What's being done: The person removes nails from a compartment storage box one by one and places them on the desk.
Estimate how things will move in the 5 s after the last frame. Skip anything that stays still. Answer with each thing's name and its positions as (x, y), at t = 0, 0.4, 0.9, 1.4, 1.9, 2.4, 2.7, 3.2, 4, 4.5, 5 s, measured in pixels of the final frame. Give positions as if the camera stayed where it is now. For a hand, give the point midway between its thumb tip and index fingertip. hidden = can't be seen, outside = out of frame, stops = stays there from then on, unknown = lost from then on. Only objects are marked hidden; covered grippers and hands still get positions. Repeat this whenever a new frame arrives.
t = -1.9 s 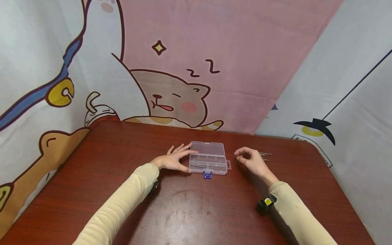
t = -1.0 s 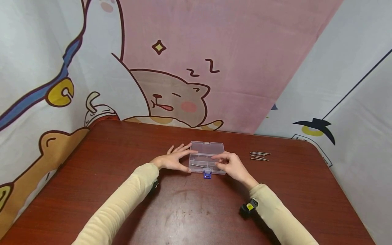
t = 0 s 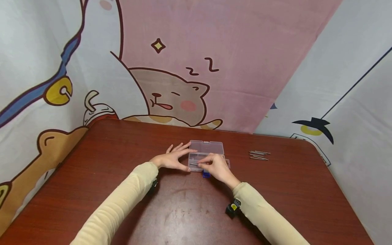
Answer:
long metal nail: (196, 165) (196, 165) (195, 164) (195, 164) (196, 163) (199, 157) (200, 156) (208, 155) (224, 156) (235, 155) (246, 149)
right hand: (202, 165) (200, 165) (198, 165) (197, 165) (196, 164) (201, 158) (203, 157) (211, 157) (227, 159) (238, 156) (249, 150)

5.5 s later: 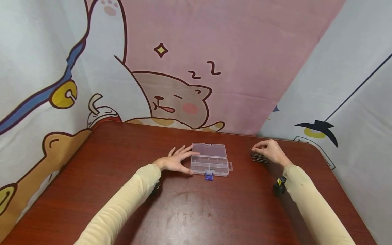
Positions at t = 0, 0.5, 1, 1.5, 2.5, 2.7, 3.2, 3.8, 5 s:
right hand: (257, 150) (259, 152) (257, 151) (245, 154) (217, 160) (214, 161) (208, 160) (204, 161) (202, 162)

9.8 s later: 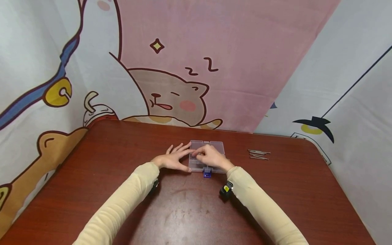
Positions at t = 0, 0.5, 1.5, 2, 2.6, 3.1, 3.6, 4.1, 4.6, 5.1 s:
short metal nail: hidden hidden hidden hidden hidden (195, 161) (198, 160) (208, 159) (221, 159) (236, 162)
right hand: (199, 157) (199, 158) (199, 161) (200, 164) (200, 164) (199, 163) (201, 160) (212, 158) (226, 159) (241, 164)

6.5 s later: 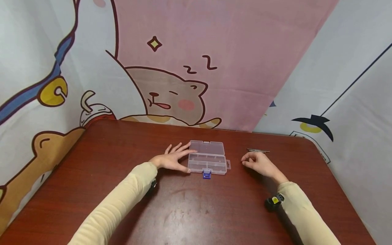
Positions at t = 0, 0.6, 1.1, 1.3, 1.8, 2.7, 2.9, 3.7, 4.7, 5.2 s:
right hand: (247, 163) (230, 163) (219, 162) (215, 163) (208, 165) (203, 173) (203, 173) (202, 173) stops

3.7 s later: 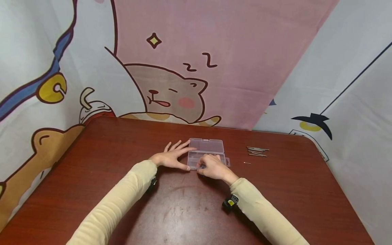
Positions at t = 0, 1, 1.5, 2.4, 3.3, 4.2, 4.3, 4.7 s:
short metal nail: hidden hidden (196, 166) (203, 162) (222, 159) (242, 159) (243, 160) (245, 161)
right hand: (201, 170) (202, 170) (200, 168) (207, 163) (226, 159) (247, 159) (248, 159) (250, 161)

